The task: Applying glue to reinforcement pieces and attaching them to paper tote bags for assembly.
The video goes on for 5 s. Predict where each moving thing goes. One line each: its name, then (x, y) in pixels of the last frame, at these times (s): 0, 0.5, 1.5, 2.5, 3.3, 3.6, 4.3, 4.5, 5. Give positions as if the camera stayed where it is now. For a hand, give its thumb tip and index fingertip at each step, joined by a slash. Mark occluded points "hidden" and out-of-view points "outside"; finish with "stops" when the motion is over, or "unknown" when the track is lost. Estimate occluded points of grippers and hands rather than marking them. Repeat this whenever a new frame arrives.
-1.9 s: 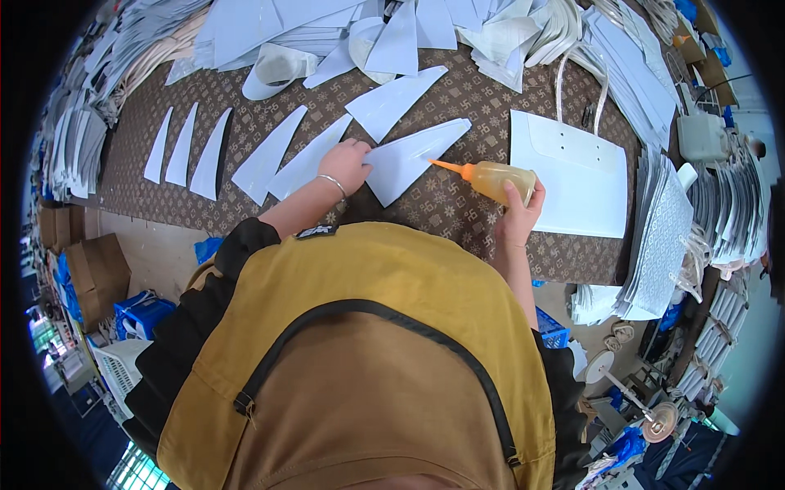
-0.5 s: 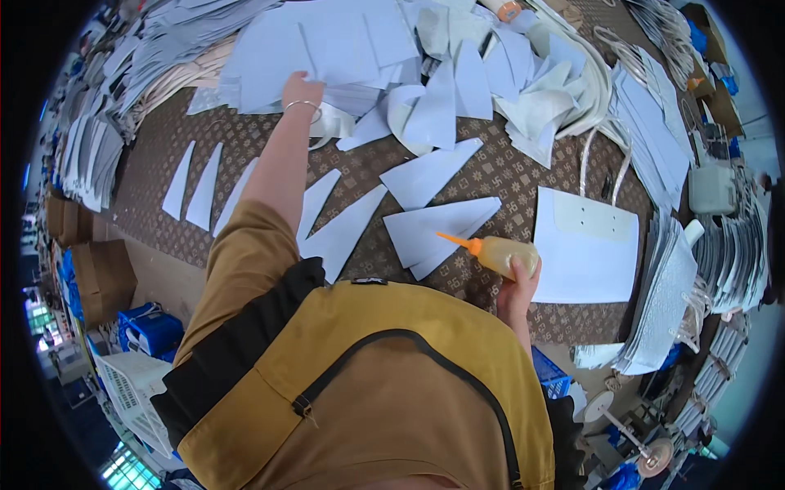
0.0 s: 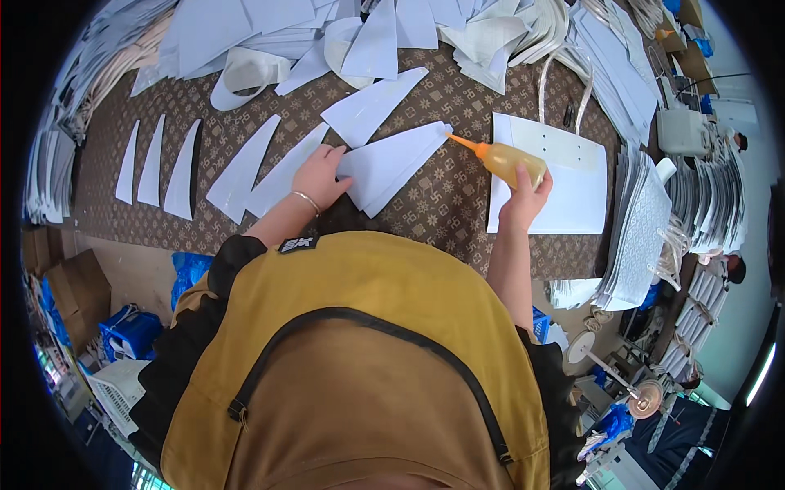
glue bottle with orange nozzle: (509, 164) (450, 172) (477, 163) (509, 168) (484, 166) (423, 197) (514, 194) (512, 187) (515, 157)
white triangular reinforcement piece: (386, 163) (386, 165) (385, 168) (391, 171) (389, 173) (391, 168) (440, 89) (467, 47) (472, 52)
left hand: (350, 180)/(344, 156) (347, 178)/(346, 157) (342, 172)/(347, 160) (353, 162)/(350, 145) (351, 179)/(347, 165) (350, 179)/(346, 166) (388, 104)/(391, 97) (425, 61)/(422, 52) (349, 181)/(346, 165)
right hand: (523, 167)/(540, 164) (452, 170)/(479, 157) (481, 162)/(509, 152) (518, 170)/(536, 167) (488, 164)/(515, 157) (431, 192)/(459, 174) (518, 198)/(538, 186) (519, 191)/(538, 181) (520, 157)/(541, 153)

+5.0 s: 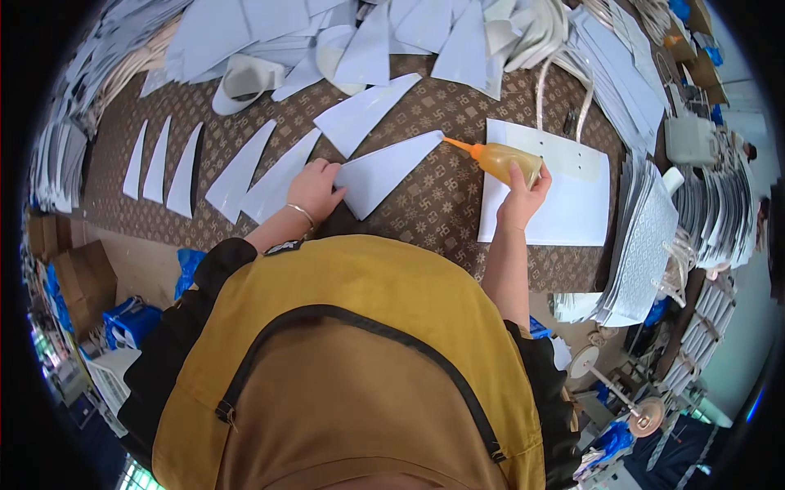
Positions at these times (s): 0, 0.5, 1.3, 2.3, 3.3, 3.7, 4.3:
glue bottle with orange nozzle: (507, 163) (415, 196) (438, 189) (198, 227) stops
white triangular reinforcement piece: (359, 116) (359, 116) (359, 116) (359, 116) (357, 118) (488, 178) (470, 194)
left hand: (340, 187)/(337, 170) (342, 185)/(339, 169) (339, 182)/(338, 167) (220, 222)/(198, 214) (260, 277)/(249, 270) (440, 163)/(448, 165) (469, 155)/(455, 159)
right hand: (512, 163)/(536, 160) (425, 194)/(454, 178) (444, 188)/(471, 176) (378, 211)/(379, 207) (381, 147)/(386, 145) (556, 186)/(551, 179) (497, 220)/(501, 224)

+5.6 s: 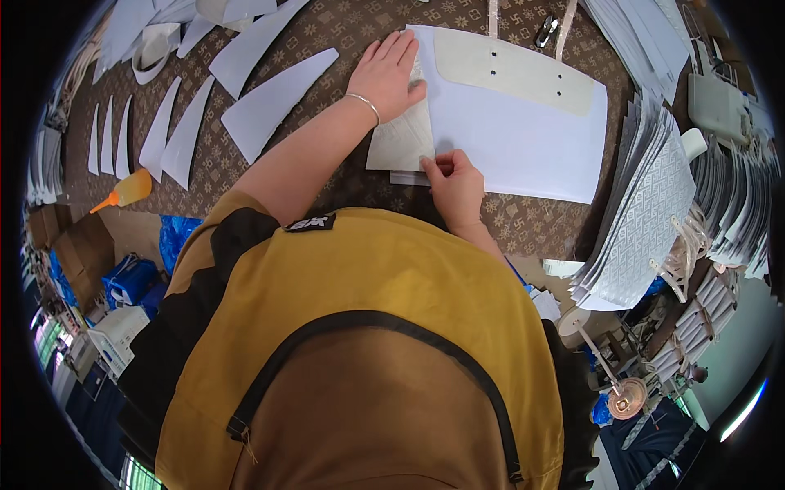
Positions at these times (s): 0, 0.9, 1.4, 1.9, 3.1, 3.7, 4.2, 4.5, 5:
white triangular reinforcement piece: (400, 129) (395, 130) (387, 124) (396, 91) (393, 83) stops
white triangular reinforcement piece: (249, 51) (249, 51) (249, 51) (249, 51) (243, 46) (553, 180) (532, 166) (529, 165) (537, 163)
left hand: (421, 82)/(411, 40) (416, 82)/(407, 37) (426, 70)/(403, 25) (442, 146)/(433, 89) (228, 86)/(225, 52) (557, 185)/(569, 206) (561, 145)/(576, 118) (554, 141)/(569, 110) (558, 141)/(569, 109)
right hand: (427, 160)/(438, 167) (411, 173)/(429, 157) (396, 201)/(393, 152) (533, 162)/(535, 151) (568, 157)/(590, 161) (564, 190)/(556, 191) (555, 157)/(550, 164) (553, 158)/(549, 164) (549, 191)/(552, 192)

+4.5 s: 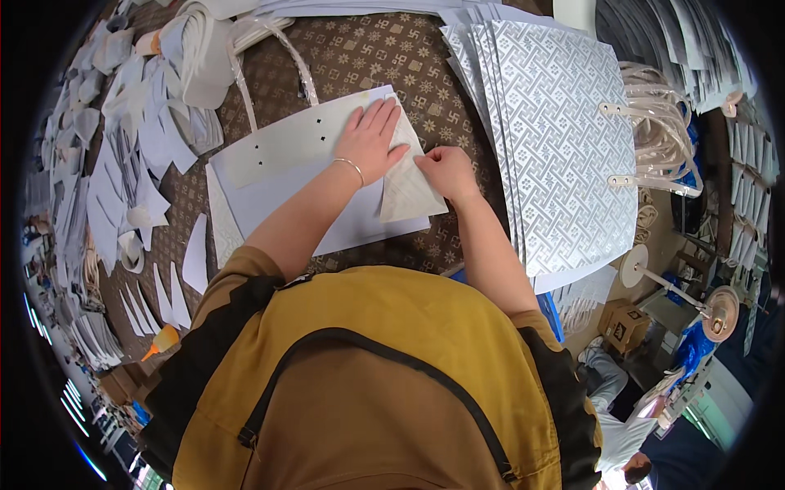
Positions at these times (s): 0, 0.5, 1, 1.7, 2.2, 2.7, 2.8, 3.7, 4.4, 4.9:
left hand: (403, 146)/(395, 108) (406, 144)/(396, 106) (409, 145)/(398, 103) (410, 177)/(406, 111) (418, 128)/(409, 85) unknown
right hand: (417, 161)/(424, 167) (429, 197)/(441, 192) (445, 206)/(453, 196) (404, 244)/(417, 201) (390, 255)/(409, 201) (466, 232)/(481, 212) (469, 232)/(487, 215) (462, 224)/(483, 207) outside (402, 14)/(419, 7)

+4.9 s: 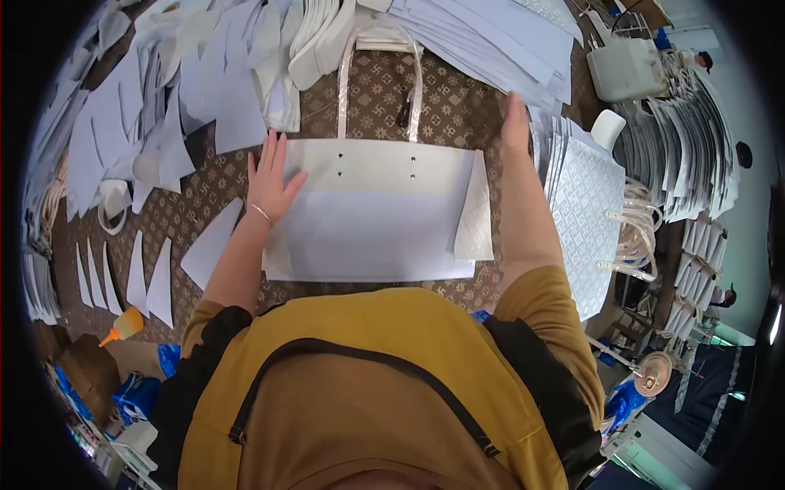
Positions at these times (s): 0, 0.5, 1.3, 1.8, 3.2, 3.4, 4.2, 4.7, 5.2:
white triangular reinforcement piece: (475, 218) (470, 215) (467, 225) (470, 216) (466, 230) (475, 238) stops
left hand: (303, 173)/(283, 135) (296, 166)/(282, 138) (414, 180)/(431, 153) (444, 180)/(462, 162) (453, 197)/(469, 160) unknown
right hand: (507, 95)/(513, 91) (457, 188)/(477, 170) (449, 192)/(465, 175) (449, 222)/(474, 199) (420, 292)/(434, 271) (462, 273)/(479, 259) (481, 255)/(483, 256) (422, 276)/(454, 241) (431, 276)/(461, 243)

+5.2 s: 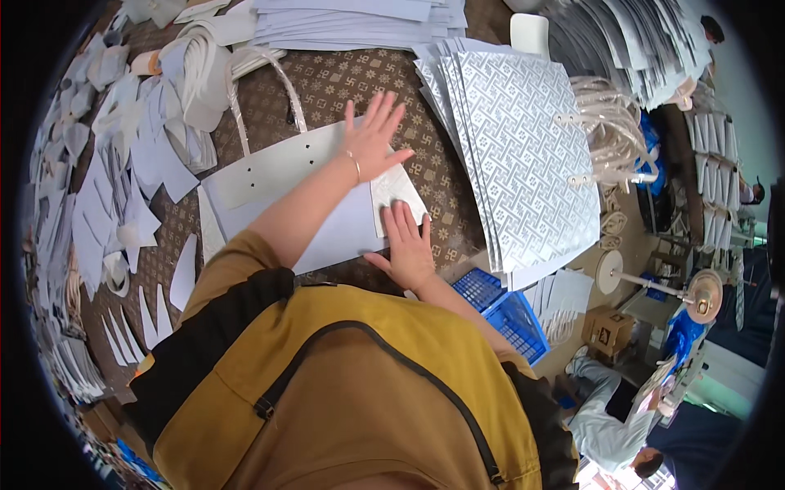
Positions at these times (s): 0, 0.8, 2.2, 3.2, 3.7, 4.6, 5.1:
white tote bag panel with handle: (300, 201) (303, 205) (314, 194) (248, 201) (529, 130) (503, 168) (534, 163)
white triangular reinforcement piece: (210, 229) (192, 279) (201, 252) hidden hidden hidden hidden
white triangular reinforcement piece: (395, 194) (362, 153) (357, 141) hidden hidden hidden hidden
left hand: (410, 151)/(403, 107) (248, 222)/(220, 204) (282, 259)/(259, 228) (208, 293)/(166, 278) (298, 255)/(284, 231) (332, 227)/(331, 203) (325, 232)/(317, 205)
right hand: (374, 252)/(392, 209) (282, 152)/(287, 137) (265, 144)/(279, 139) (197, 26)/(234, 43) (616, 130)/(608, 119) (592, 154)/(590, 146) (651, 152)/(659, 145)

